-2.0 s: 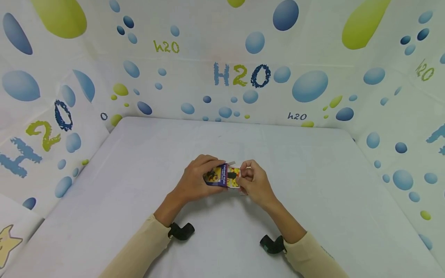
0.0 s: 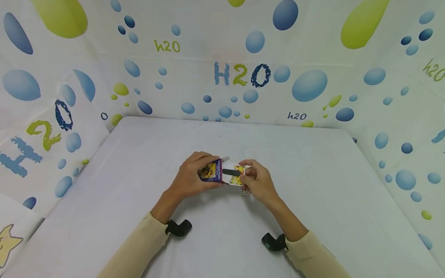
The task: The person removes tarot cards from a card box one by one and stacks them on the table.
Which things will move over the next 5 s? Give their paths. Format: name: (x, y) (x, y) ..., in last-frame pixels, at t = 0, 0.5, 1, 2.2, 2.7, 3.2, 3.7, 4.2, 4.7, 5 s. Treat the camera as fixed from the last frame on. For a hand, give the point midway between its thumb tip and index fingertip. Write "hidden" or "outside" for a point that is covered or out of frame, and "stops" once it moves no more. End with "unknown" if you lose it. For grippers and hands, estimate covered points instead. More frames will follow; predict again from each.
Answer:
tarot card with black figure and yellow base: (232, 173) (233, 177) (234, 180) (236, 181) (236, 178) (235, 179) (236, 179) (237, 175) stops
right hand: (235, 171) (234, 173) (233, 175) (238, 178) (238, 178) (233, 181) (232, 181) (232, 179) (234, 177) (233, 176)

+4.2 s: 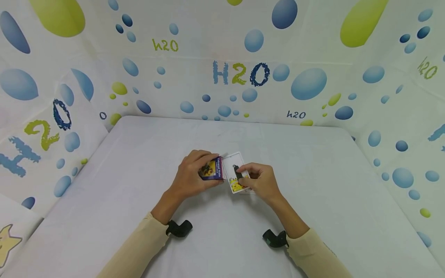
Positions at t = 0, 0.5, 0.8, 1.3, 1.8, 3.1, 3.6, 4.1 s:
tarot card with black figure and yellow base: (237, 172) (239, 170) (238, 170) (236, 173) (236, 174) (238, 175) (242, 175) (247, 177)
right hand: (233, 177) (235, 174) (233, 173) (234, 173) (233, 173) (234, 173) (238, 172) (242, 174)

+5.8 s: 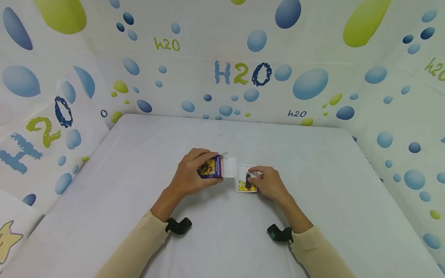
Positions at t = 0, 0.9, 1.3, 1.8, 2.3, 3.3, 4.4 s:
purple tarot card box: (210, 167) (208, 169) (209, 170) (209, 171) (212, 172) (219, 178) (218, 177)
tarot card with black figure and yellow base: (248, 178) (243, 184) (244, 183) (244, 184) (239, 193) stops
left hand: (214, 168) (212, 171) (213, 171) (213, 172) (216, 173) (224, 180) (223, 178)
right hand: (243, 176) (243, 177) (243, 178) (243, 176) (245, 166) (227, 175) (229, 172)

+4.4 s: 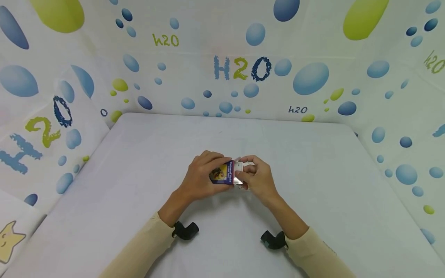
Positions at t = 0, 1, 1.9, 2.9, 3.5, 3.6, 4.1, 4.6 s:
purple tarot card box: (221, 172) (220, 170) (216, 168) (212, 165) stops
left hand: (226, 173) (225, 171) (221, 168) (218, 166) stops
right hand: (232, 167) (232, 165) (235, 163) (237, 161) (240, 163) (241, 163) (243, 165) (238, 168)

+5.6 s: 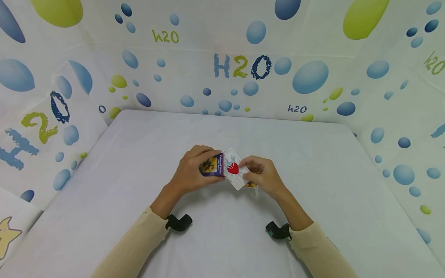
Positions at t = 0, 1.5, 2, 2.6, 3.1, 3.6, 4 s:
tarot card with red heart: (235, 169) (251, 161) (251, 166) (248, 171) (248, 172) stops
right hand: (237, 171) (248, 161) (247, 167) (244, 172) (244, 174) stops

